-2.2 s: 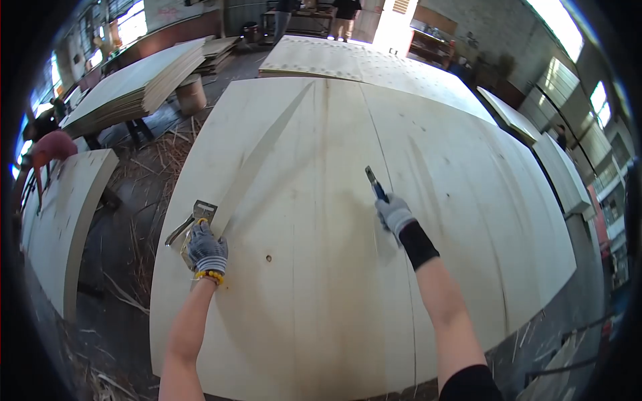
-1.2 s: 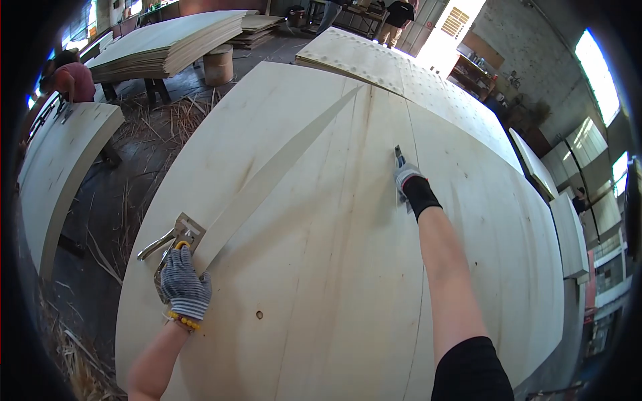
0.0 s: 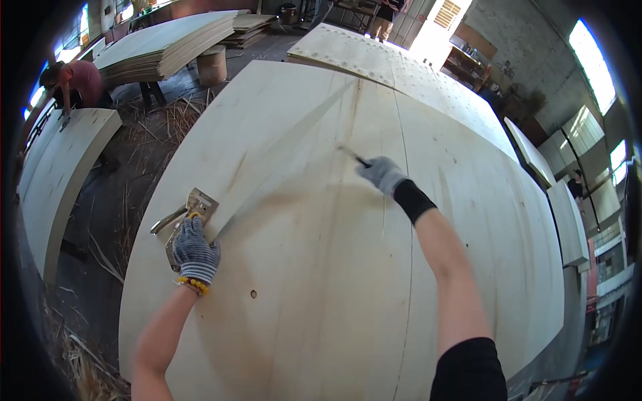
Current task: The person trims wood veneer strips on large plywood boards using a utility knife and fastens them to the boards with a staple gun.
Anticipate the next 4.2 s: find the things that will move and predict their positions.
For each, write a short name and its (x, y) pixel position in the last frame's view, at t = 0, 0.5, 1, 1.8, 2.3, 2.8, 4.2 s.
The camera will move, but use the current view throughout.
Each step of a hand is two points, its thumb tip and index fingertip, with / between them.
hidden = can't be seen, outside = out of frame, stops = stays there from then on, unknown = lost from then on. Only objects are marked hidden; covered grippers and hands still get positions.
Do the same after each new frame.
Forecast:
metal staple gun: (193, 213) (190, 214) (189, 218) (420, 327) (411, 327) (222, 186) (225, 176)
long tapered veneer strip: (281, 152) (276, 153) (282, 155) (485, 288) (473, 322) (313, 122) (317, 119)
utility knife with scraper end: (365, 163) (407, 146) (391, 381) outside (460, 378) (402, 173) (376, 254)
left hand: (212, 243)/(193, 217) (213, 241)/(193, 216) (212, 242)/(196, 219) (421, 342)/(421, 327) (417, 342)/(418, 331) (234, 206)/(228, 188) (236, 193)/(230, 178)
right hand: (357, 170)/(366, 175) (394, 152)/(394, 160) (381, 397)/(390, 392) outside (458, 384)/(451, 386) (396, 176)/(400, 184) (377, 275)/(382, 276)

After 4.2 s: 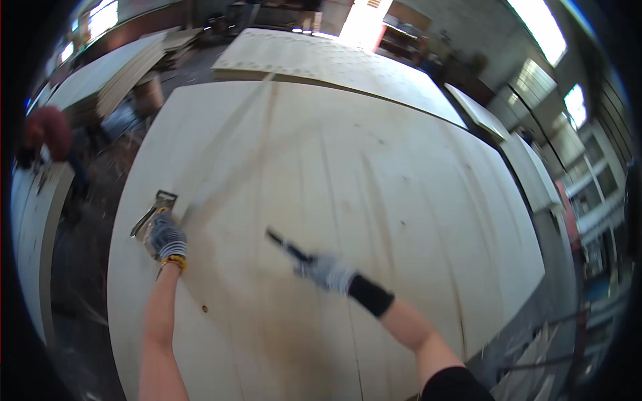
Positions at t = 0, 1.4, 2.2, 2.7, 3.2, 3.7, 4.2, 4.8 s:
metal staple gun: (157, 212) (389, 296) (442, 285) (512, 268) (518, 273) (530, 278) (533, 278) (512, 243)
long tapered veneer strip: (223, 140) (426, 231) (461, 199) (518, 235) (517, 224) (523, 246) (526, 244) (513, 209)
utility knife with scraper end: (294, 252) (501, 311) (526, 308) (543, 286) (533, 243) (525, 217) (528, 223) (527, 218)
left hand: (169, 224)/(162, 212) (389, 316)/(390, 301) (443, 292)/(439, 283) (509, 277)/(512, 269) (516, 279)/(517, 274) (527, 283)/(530, 279) (531, 282)/(534, 278) (510, 247)/(512, 243)
right hand: (297, 271)/(307, 270) (504, 315)/(505, 312) (527, 310)/(526, 305) (543, 290)/(543, 287) (534, 248)/(534, 245) (526, 223)/(524, 220) (529, 226)/(528, 225) (526, 216)/(527, 220)

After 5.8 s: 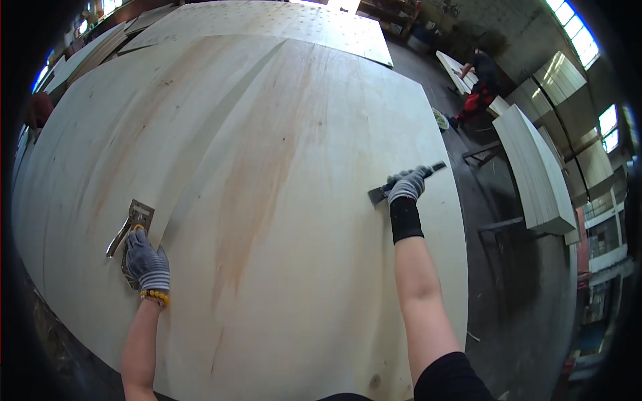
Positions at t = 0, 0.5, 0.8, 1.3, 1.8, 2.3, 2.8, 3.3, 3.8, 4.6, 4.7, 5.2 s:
metal staple gun: (134, 224) (135, 223) (134, 224) (135, 225) (244, 385) (420, 399) outside outside (483, 356) hidden hidden hidden
long tapered veneer strip: (209, 130) (207, 132) (206, 132) (206, 139) (269, 296) (420, 331) outside outside (400, 377) hidden hidden hidden
utility knife with scraper end: (406, 182) (411, 194) (414, 169) (418, 230) (452, 389) (488, 314) (495, 269) (434, 85) (399, 39) (425, 33) (415, 38) (390, 49)
large plywood sheet: (236, 170) (236, 170) (236, 170) (236, 170) (236, 170) (236, 170) (236, 170) (236, 170) (382, 65) (403, 61) (395, 59) (400, 25)
left hand: (155, 248)/(137, 226) (154, 246)/(138, 227) (155, 247)/(139, 228) (153, 240)/(139, 227) (277, 380)/(260, 378) (429, 385)/(424, 388) (403, 396)/(401, 400) outside (473, 349)/(472, 355) (456, 211)/(456, 220) (452, 199)/(452, 208) (434, 13)/(434, 14)
right hand: (429, 165)/(411, 173) (429, 180)/(416, 186) (409, 157)/(404, 170) (404, 225)/(403, 232) (446, 395)/(448, 392) (487, 319)/(486, 320) (493, 273)/(495, 276) (435, 88)/(435, 85) (402, 42)/(402, 43) (427, 35)/(428, 38) (417, 41)/(418, 44) (391, 49)/(390, 55)

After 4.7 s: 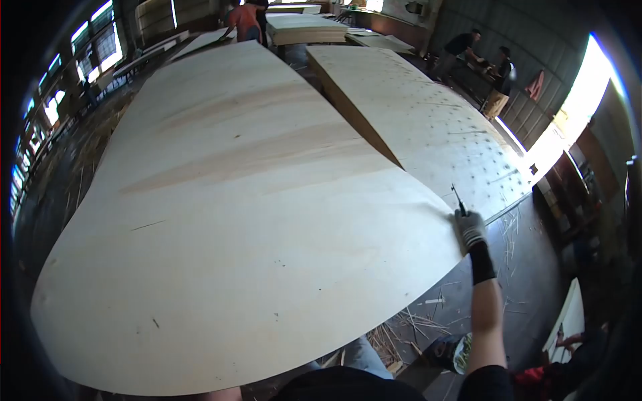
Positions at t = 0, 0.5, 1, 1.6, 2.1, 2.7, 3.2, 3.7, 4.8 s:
metal staple gun: hidden hidden (499, 41) (488, 202) (341, 156) (348, 142) (342, 141) (352, 147) (316, 120)
long tapered veneer strip: hidden hidden hidden (531, 233) (360, 119) (353, 111) (351, 115) (360, 122) (327, 94)
utility knife with scraper end: (461, 206) (443, 208) hidden hidden hidden (481, 260) (467, 266) (462, 271) (390, 157)
large plywood sheet: (231, 175) (362, 141) (464, 95) (454, 155) (434, 149) (443, 145) (441, 145) (436, 150) (388, 131)
left hand: (182, 346)/(178, 348) (191, 100)/(175, 102) (524, 58)/(515, 50) (489, 210)/(490, 205) (354, 160)/(346, 164) (358, 147)/(356, 150) (349, 155)/(347, 154) (361, 151)/(360, 155) (326, 127)/(326, 125)
right hand: (457, 210)/(464, 220) (439, 208)/(434, 216) (404, 234)/(397, 241) (430, 269)/(424, 276) (446, 280)/(442, 283) (479, 258)/(476, 263) (463, 262)/(460, 269) (458, 267)/(456, 274) (386, 156)/(391, 162)

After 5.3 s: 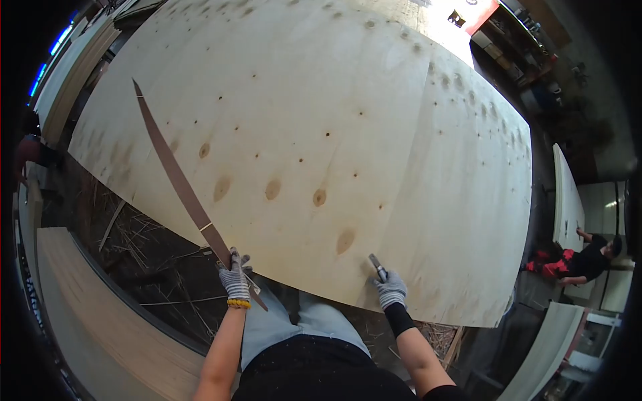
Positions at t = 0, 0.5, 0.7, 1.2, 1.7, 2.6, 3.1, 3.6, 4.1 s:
metal staple gun: (227, 267) (214, 169) (241, 142) (246, 142) (243, 145) (251, 140) (151, 230) (93, 192) (92, 178)
long tapered veneer strip: (179, 180) (235, 95) (274, 88) (280, 83) (275, 80) (285, 72) (181, 125) (83, 141) (81, 147)
utility knife with scraper end: (381, 272) (356, 249) (401, 208) (403, 194) (362, 179) (384, 215) (305, 268) (280, 256) (170, 223)
left hand: (234, 252)/(232, 250) (234, 170)/(224, 171) (257, 147)/(249, 147) (263, 148)/(257, 145) (262, 151)/(252, 149) (265, 145)/(260, 144) (165, 235)/(167, 237) (99, 186)/(103, 187) (95, 166)/(98, 172)
right hand: (371, 280)/(385, 279) (347, 253)/(357, 255) (392, 212)/(398, 216) (397, 196)/(403, 205) (359, 179)/(361, 178) (381, 223)/(383, 227) (297, 271)/(304, 275) (272, 259)/(274, 264) (169, 215)/(170, 220)

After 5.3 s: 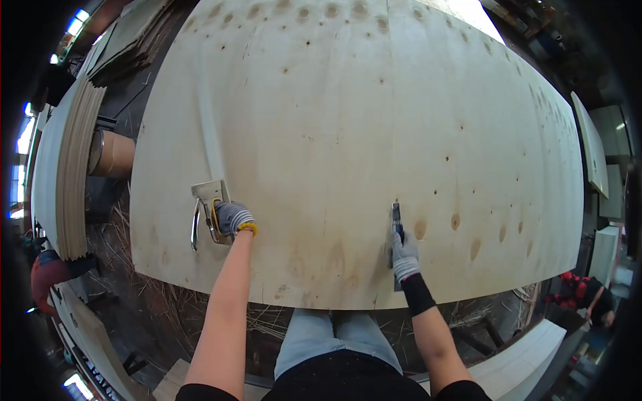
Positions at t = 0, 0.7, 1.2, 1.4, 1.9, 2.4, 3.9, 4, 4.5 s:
long tapered veneer strip: (210, 130) (224, 120) (223, 110) (223, 107) (223, 112) (224, 104) (223, 110) stops
utility knife with scraper end: (398, 236) (380, 304) (394, 233) (404, 155) (400, 121) (394, 226) (349, 166) (357, 149) (354, 121)
right hand: (394, 234)/(394, 235) (375, 314)/(382, 310) (391, 231)/(385, 236) (398, 160)/(402, 163) (395, 124)/(404, 132) (389, 233)/(396, 237) (345, 166)/(345, 163) (354, 152)/(353, 150) (351, 119)/(348, 118)

